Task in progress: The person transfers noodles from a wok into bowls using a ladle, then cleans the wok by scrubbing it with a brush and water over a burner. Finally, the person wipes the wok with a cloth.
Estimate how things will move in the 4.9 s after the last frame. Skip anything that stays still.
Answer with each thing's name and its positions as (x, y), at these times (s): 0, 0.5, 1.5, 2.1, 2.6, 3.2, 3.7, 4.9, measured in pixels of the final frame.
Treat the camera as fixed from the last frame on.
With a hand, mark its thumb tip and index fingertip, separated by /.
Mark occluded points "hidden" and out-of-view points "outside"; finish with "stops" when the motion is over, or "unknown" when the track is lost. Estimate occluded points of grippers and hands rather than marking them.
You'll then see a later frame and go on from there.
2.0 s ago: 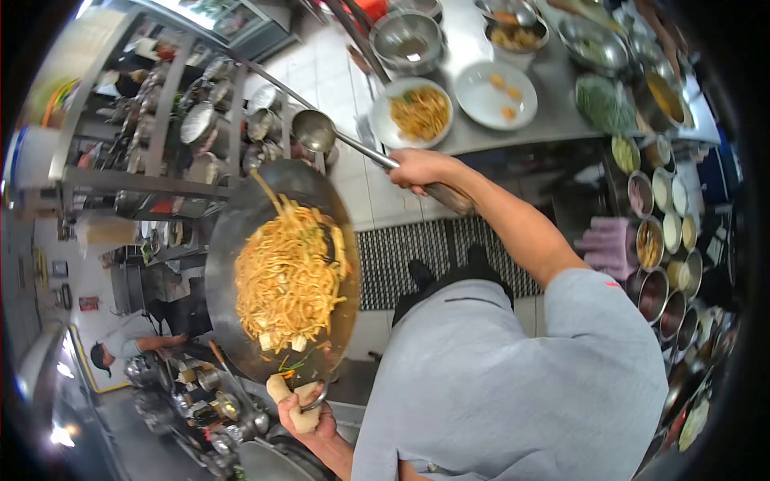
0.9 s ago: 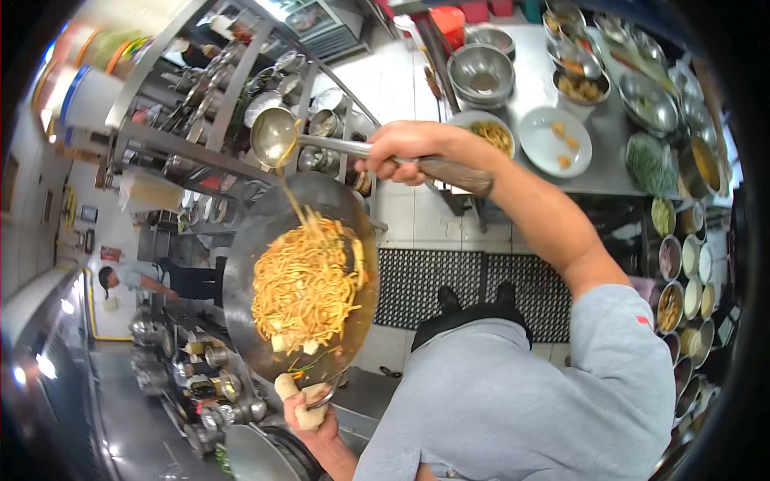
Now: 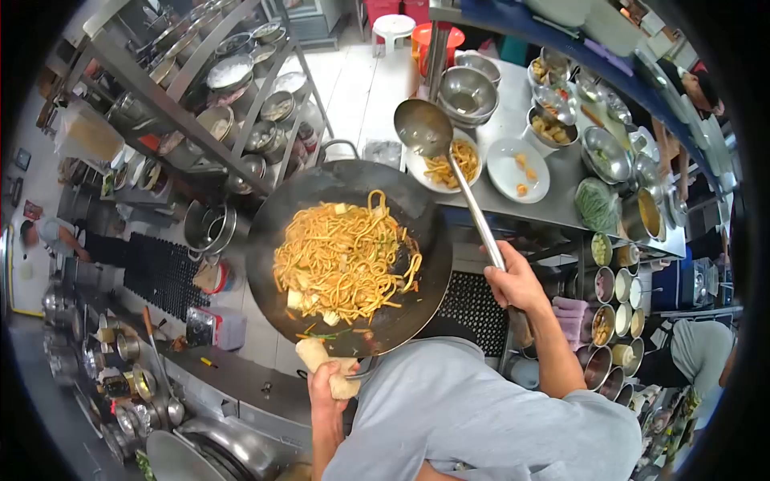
black wok: (349, 257) (341, 261) (333, 255) stops
long metal ladle: (473, 207) (425, 260) (386, 313) (403, 278) (440, 266) (368, 319) (391, 310) (409, 276)
folded beige cloth: (327, 367) (316, 351) (309, 345) (309, 346) (308, 345) (311, 347) (307, 343) (305, 342)
stir-fried noodles: (343, 261) (336, 261) (323, 258) (327, 258) (329, 254) (318, 253) (327, 253) (332, 246)
left hand: (333, 367)/(339, 356) (324, 350)/(332, 337) (316, 347)/(321, 332) (317, 347)/(320, 331) (316, 348)/(323, 333) (319, 350)/(320, 330) (315, 345)/(319, 331) (312, 343)/(317, 327)
right hand: (486, 272)/(482, 252) (443, 328)/(451, 319) (416, 372)/(418, 365) (425, 340)/(435, 333) (451, 319)/(462, 313) (397, 364)/(398, 358) (415, 369)/(416, 362) (443, 384)/(447, 371)

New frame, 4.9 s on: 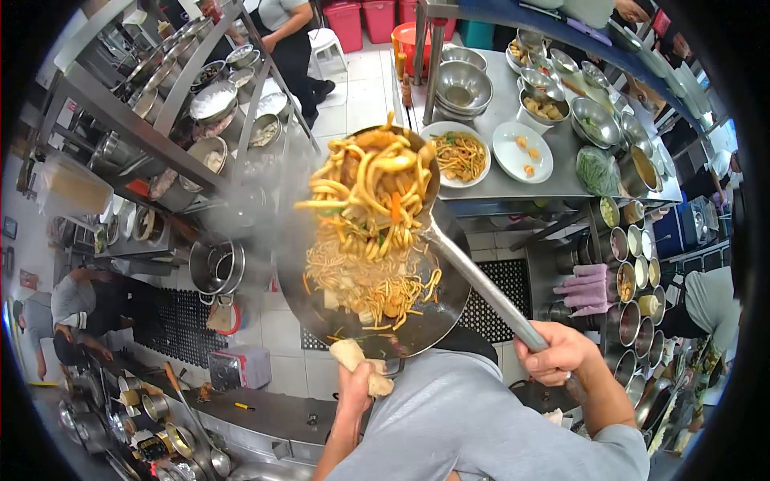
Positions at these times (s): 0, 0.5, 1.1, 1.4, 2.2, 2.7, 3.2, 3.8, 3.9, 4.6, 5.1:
long metal ladle: (472, 274) (465, 300) (599, 192) (639, 179) (568, 194) (571, 196) (454, 249) (433, 271) (458, 252) (440, 266) (453, 262)
stir-fried noodles: (367, 262) (372, 264) (379, 268) (385, 266) (386, 266) (384, 265) (369, 267) stops
right hand: (528, 368)/(528, 355) (497, 345)/(496, 341) (627, 266)/(620, 255) (644, 198)/(641, 197) (566, 230)/(566, 228) (566, 229)/(567, 224) (484, 296)/(490, 287) (473, 314)/(472, 299) (485, 301)/(488, 289) (468, 321)/(470, 315) (475, 316)/(476, 312)

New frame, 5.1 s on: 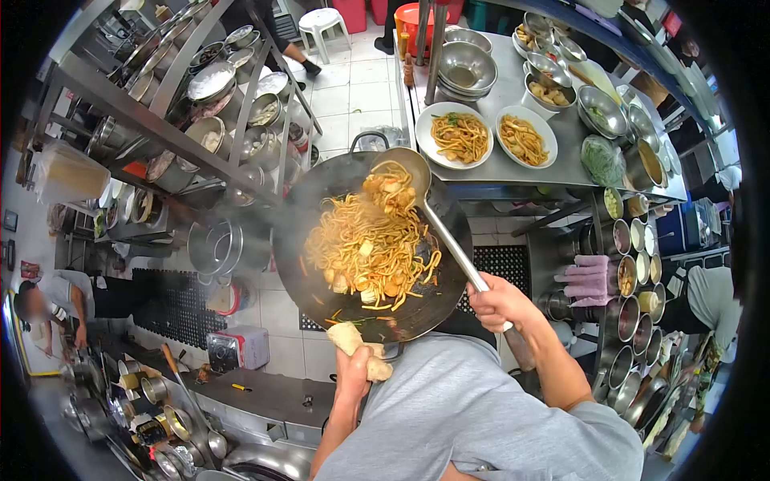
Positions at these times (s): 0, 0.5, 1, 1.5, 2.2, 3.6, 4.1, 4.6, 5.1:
long metal ladle: (451, 244) (503, 208) (529, 172) (534, 173) (572, 186) (467, 230) (463, 226) (413, 276) (436, 271)
right hand: (472, 302)/(473, 297) (524, 263)/(522, 259) (537, 209)/(541, 207) (542, 202)/(545, 204) (569, 218)/(570, 216) (491, 278)/(494, 274) (489, 271)/(493, 264) (450, 313)/(448, 309) (467, 318)/(466, 312)

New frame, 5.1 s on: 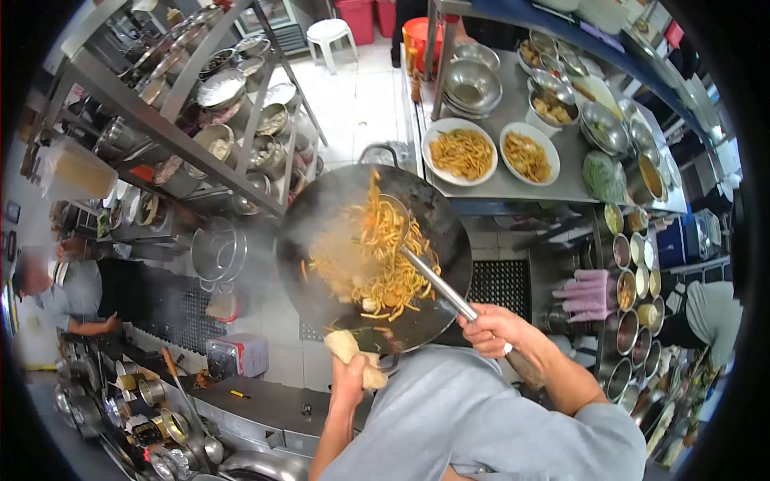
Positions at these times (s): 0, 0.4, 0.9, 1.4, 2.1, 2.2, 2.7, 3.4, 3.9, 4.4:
long metal ladle: (439, 285) (453, 289) (476, 281) (535, 182) (521, 181) (522, 178) (515, 196) (567, 186) (580, 196) (441, 240)
stir-fried noodles: (369, 259) (369, 258) (377, 258) (381, 258) (381, 258) (381, 257) (381, 256) (385, 258) (385, 259) (370, 260)
right hand: (468, 331)/(467, 325) (484, 344)/(482, 334) (500, 328)/(499, 325) (548, 238)/(546, 230) (533, 221)/(535, 217) (533, 220)/(535, 217) (524, 240)/(525, 238) (559, 224)/(562, 222) (568, 228)/(570, 227) (470, 282)/(471, 269)

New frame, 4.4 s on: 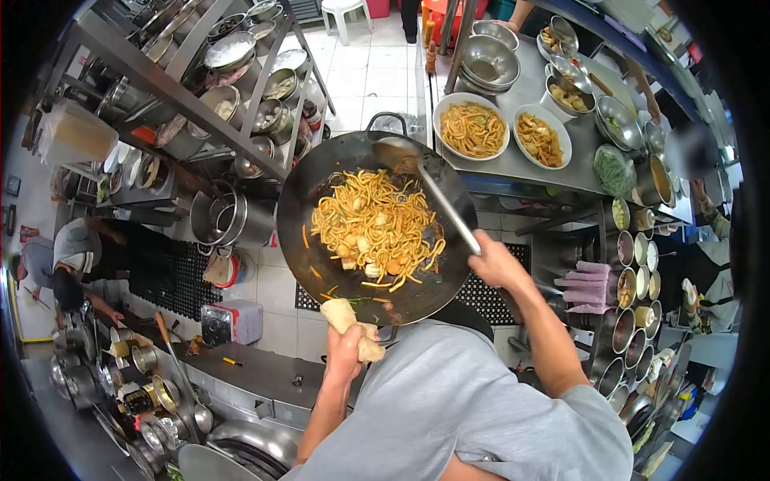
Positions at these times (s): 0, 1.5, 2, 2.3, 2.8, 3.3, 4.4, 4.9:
black wok: (377, 227) (365, 226) (371, 228) (370, 229) (372, 227) (382, 225) (384, 224) (356, 233)
long metal ladle: (449, 212) (408, 298) (428, 280) (448, 271) (463, 249) (512, 201) (540, 153) (386, 254)
stir-fried noodles: (374, 226) (348, 233) (361, 233) (363, 235) (364, 236) (379, 230) (384, 229) (357, 237)
right hand: (476, 258)/(476, 245) (451, 344)/(448, 338) (462, 332)/(461, 324) (480, 324)/(477, 317) (492, 306)/(489, 297) (542, 273)/(535, 265) (539, 207)/(537, 201) (440, 291)/(440, 276)

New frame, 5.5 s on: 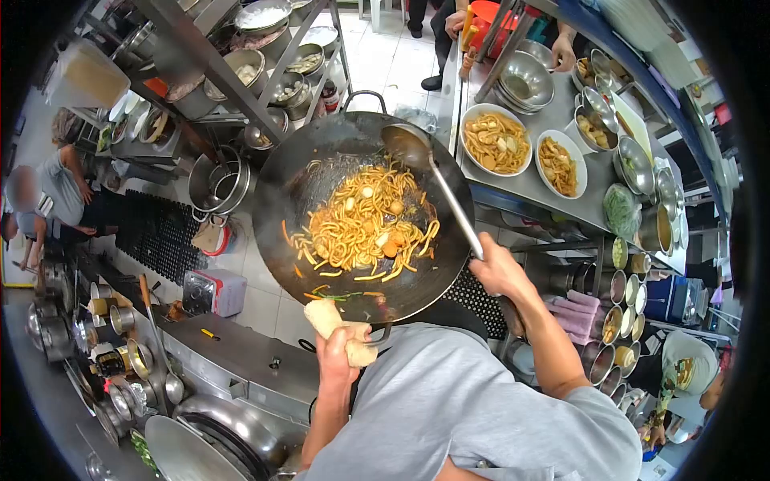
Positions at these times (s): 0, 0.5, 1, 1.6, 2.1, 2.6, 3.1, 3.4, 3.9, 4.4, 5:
black wok: (363, 218) (339, 219) (357, 251) (515, 217) (536, 203) (535, 215) (553, 210) (565, 201) (573, 196) (580, 189) (568, 179)
long metal ladle: (456, 210) (445, 219) (416, 299) (629, 261) (626, 215) (626, 199) (583, 220) (574, 250) (581, 209) (593, 187) (637, 169)
folded beige cloth: (338, 331) (332, 319) (354, 348) (494, 357) (520, 332) (533, 352) (540, 335) (546, 323) (556, 313) (571, 308) (561, 295)
stir-fried noodles: (365, 221) (340, 232) (348, 262) (513, 237) (536, 215) (536, 233) (550, 232) (568, 211) (581, 206) (588, 197) (571, 173)
left hand: (349, 330)/(347, 308) (342, 319)/(343, 306) (366, 347)/(360, 331) (505, 354)/(487, 332) (531, 326)/(514, 312) (543, 344)/(522, 330) (551, 333)/(537, 316) (558, 322)/(542, 300) (567, 309)/(554, 294) (580, 303)/(566, 291) (570, 288)/(553, 278)
right hand: (476, 263)/(478, 252) (468, 265)/(472, 253) (470, 329)/(464, 324) (636, 307)/(634, 300) (631, 253)/(628, 248) (634, 236)/(632, 228) (609, 256)/(608, 241) (605, 272)/(602, 262) (611, 237)/(603, 223) (619, 212)/(614, 204) (656, 186)/(651, 177)

